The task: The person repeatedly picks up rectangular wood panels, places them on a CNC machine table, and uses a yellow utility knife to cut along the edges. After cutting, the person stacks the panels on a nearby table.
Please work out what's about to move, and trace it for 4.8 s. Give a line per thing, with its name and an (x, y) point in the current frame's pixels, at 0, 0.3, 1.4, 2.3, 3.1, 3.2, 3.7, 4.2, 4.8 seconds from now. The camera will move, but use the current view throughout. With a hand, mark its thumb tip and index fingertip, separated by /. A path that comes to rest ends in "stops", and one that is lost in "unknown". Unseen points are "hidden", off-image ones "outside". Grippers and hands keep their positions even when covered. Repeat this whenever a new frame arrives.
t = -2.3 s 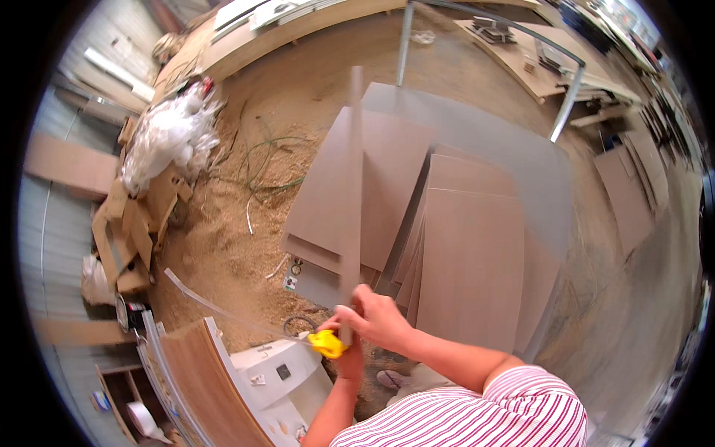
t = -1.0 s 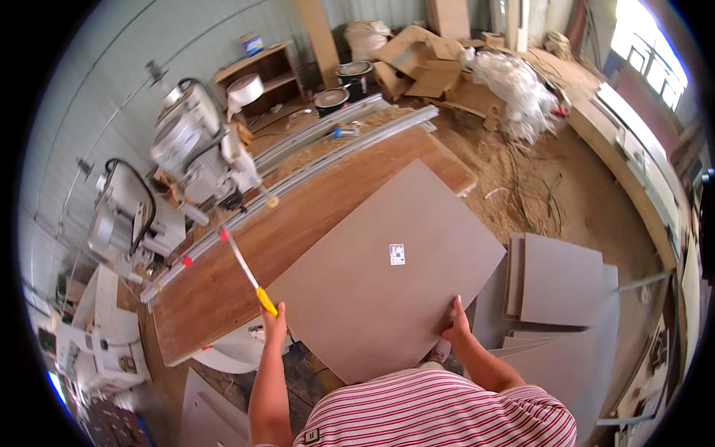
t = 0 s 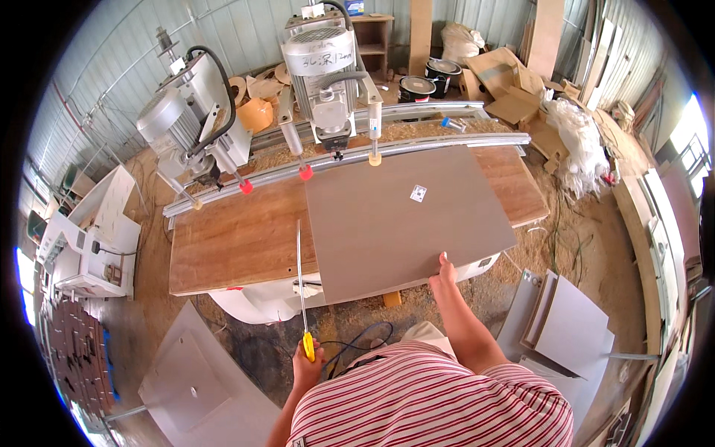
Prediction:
yellow air blow gun with long nozzle: (308, 344) (306, 348) (317, 350) (310, 363) (308, 366) (300, 369) (276, 382) (270, 383) (264, 381)
brown rectangular panel with sticker: (404, 221) (404, 217) (404, 218) (405, 216) (372, 224) (355, 227) (300, 238) (293, 239) (294, 239)
left hand: (320, 349)/(314, 343) (321, 355)/(316, 349) (331, 357)/(330, 362) (328, 368)/(333, 370) (325, 374)/(326, 369) (316, 377)/(318, 372) (290, 390)/(293, 387) (283, 390)/(287, 387) (279, 387)/(284, 387)
right hand: (441, 252)/(440, 253) (438, 249)/(437, 251) (433, 252)/(430, 258) (467, 253)/(466, 258) (428, 259)/(427, 263) (409, 264)/(407, 267) (345, 275)/(345, 280) (337, 275)/(338, 280) (337, 276)/(338, 283)

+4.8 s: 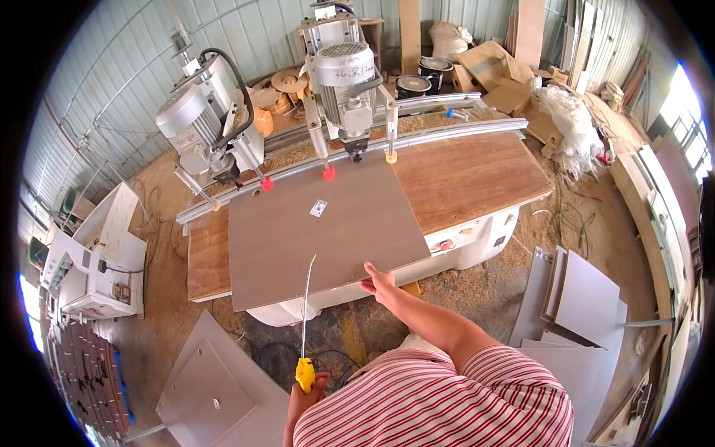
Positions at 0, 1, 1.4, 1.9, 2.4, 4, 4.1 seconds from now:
yellow air blow gun with long nozzle: (305, 373) (287, 385) (283, 360) (299, 324) (315, 397) (264, 423) (266, 420)
brown rectangular panel with sticker: (321, 230) (326, 230) (324, 229) (343, 247) (306, 306) (194, 410) (194, 410)
left hand: (322, 378)/(327, 378) (310, 393)/(313, 392) (303, 358)/(305, 357) (313, 311)/(311, 314) (323, 379)/(322, 382) (270, 418)/(273, 420) (272, 416)/(275, 418)
right hand: (366, 264)/(367, 271) (437, 257)/(429, 265) (416, 240)/(415, 246) (439, 272)/(437, 267) (379, 247)/(381, 229) (336, 341)/(340, 340) (343, 340)/(346, 340)

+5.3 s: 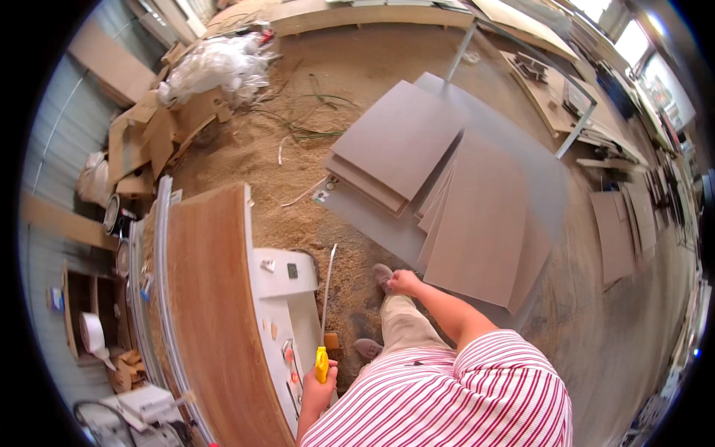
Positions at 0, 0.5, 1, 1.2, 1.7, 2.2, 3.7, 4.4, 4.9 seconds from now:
yellow air blow gun with long nozzle: (322, 363) (324, 288) (328, 283) (332, 272) (371, 234) (330, 192) outside (415, 443) (361, 438)
brown rectangular panel with sticker: (399, 136) (404, 137) (407, 138) (410, 136) (426, 125) (384, 127) (215, 387) (303, 422) (262, 388)
left hand: (337, 371)/(337, 368) (340, 294)/(335, 288) (345, 285)/(341, 282) (349, 275)/(344, 274) (388, 238)/(380, 234) (361, 196)/(342, 186) outside outside/(395, 434) (346, 436)/(344, 429)
right hand: (387, 283)/(392, 284) (411, 206)/(420, 207) (416, 201)/(423, 202) (421, 200)/(430, 202) (447, 199)/(461, 200) (388, 194)/(392, 203) (282, 304)/(267, 299) (253, 435)/(236, 415) (333, 386)/(307, 409)

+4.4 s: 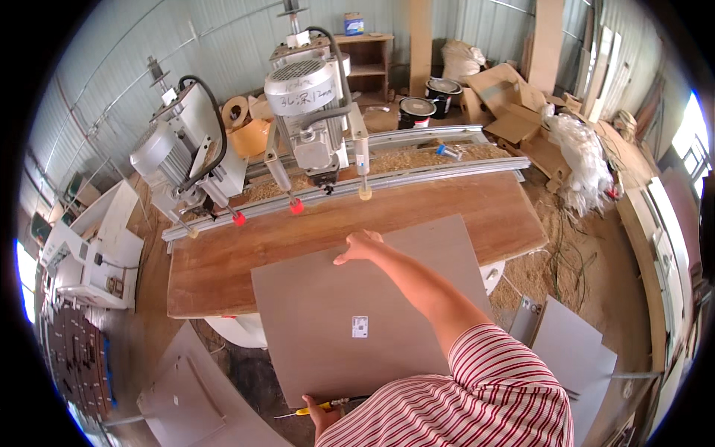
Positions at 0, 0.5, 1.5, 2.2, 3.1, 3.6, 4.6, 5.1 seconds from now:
yellow air blow gun with long nozzle: (308, 410) (322, 362) (301, 393) (303, 386) (308, 390) (312, 378) (289, 401) (281, 401)
brown rectangular panel with sticker: (366, 315) (393, 275) (395, 251) (395, 251) (395, 250) (391, 251) (289, 270) (288, 271)
left hand: (302, 394)/(317, 391) (326, 348)/(330, 345) (311, 398)/(302, 388) (315, 393)/(309, 384) (327, 399)/(327, 391) (331, 383)/(330, 379) (303, 406)/(305, 405) (297, 407)/(301, 406)
right hand: (340, 260)/(353, 241) (410, 343)/(382, 319) (426, 300)/(397, 277) (420, 299)/(397, 278) (491, 270)/(500, 275) (485, 271)/(489, 277) (369, 298)/(383, 312) (369, 297)/(384, 310)

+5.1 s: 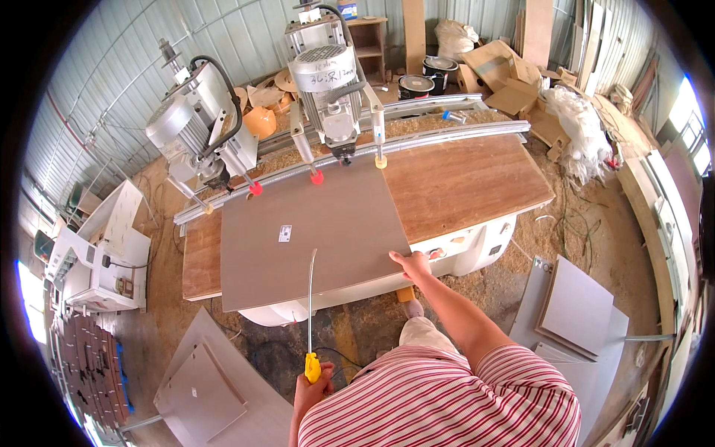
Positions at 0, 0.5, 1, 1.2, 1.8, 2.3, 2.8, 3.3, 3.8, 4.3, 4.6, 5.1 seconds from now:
yellow air blow gun with long nozzle: (312, 367) (316, 366) (316, 384) (324, 385) (328, 326) (300, 356) (267, 434) (265, 438) (226, 432) (265, 423) (274, 407) (361, 361)
brown rectangular panel with sticker: (308, 235) (308, 236) (306, 238) (309, 236) (310, 241) (300, 278) (249, 356) (239, 385) (201, 392) (198, 393) (198, 393) hidden
left hand: (330, 370)/(332, 369) (334, 369)/(336, 370) (333, 387)/(334, 383) (338, 387)/(338, 384) (345, 319)/(344, 319) (312, 345)/(311, 348) (270, 425)/(271, 426) (263, 428)/(267, 428) (226, 423)/(229, 425) (268, 420)/(265, 418) (282, 410)/(280, 401) (371, 372)/(371, 365)
right hand: (391, 254)/(406, 267) (393, 253)/(403, 266) (407, 256)/(404, 263) (410, 253)/(406, 263) (400, 254)/(401, 256) (379, 264)/(372, 263) (294, 337)/(288, 333) (234, 358)/(231, 356) (193, 362)/(194, 362) (268, 338)/(271, 339) (322, 348)/(325, 349) (413, 333)/(410, 337)

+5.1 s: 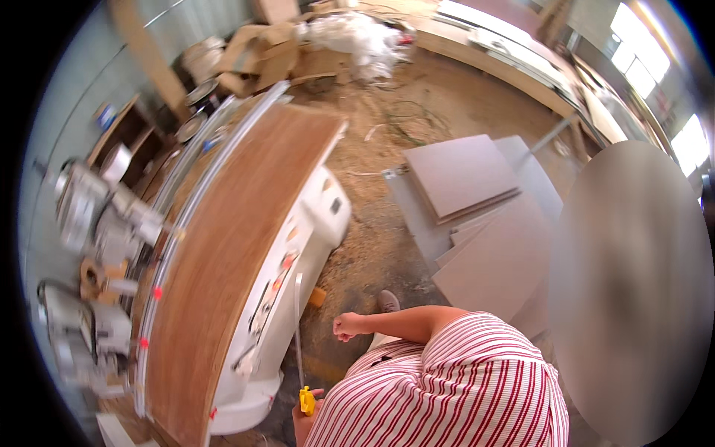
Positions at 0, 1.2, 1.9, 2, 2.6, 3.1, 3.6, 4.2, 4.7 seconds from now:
yellow air blow gun with long nozzle: (306, 400) (351, 237) (363, 224) (366, 222) (420, 184) (414, 149) (284, 250) (225, 351) (290, 393)
brown rectangular panel with sticker: (460, 173) (460, 173) (470, 175) (472, 173) (485, 146) (456, 150) (392, 191) (286, 272) (244, 250)
left hand: (321, 401)/(318, 395) (361, 246)/(358, 245) (374, 231)/(369, 232) (377, 230)/(372, 230) (433, 195)/(425, 184) (428, 163)/(417, 149) (319, 251)/(289, 238) (237, 349)/(226, 347) (300, 389)/(288, 386)
right hand: (336, 332)/(339, 336) (428, 228)/(447, 231) (448, 219)/(456, 226) (450, 216)/(457, 223) (441, 177)/(443, 187) (433, 198)/(419, 209) (423, 221)/(399, 226) (359, 236)/(351, 246) (290, 249)/(289, 252)

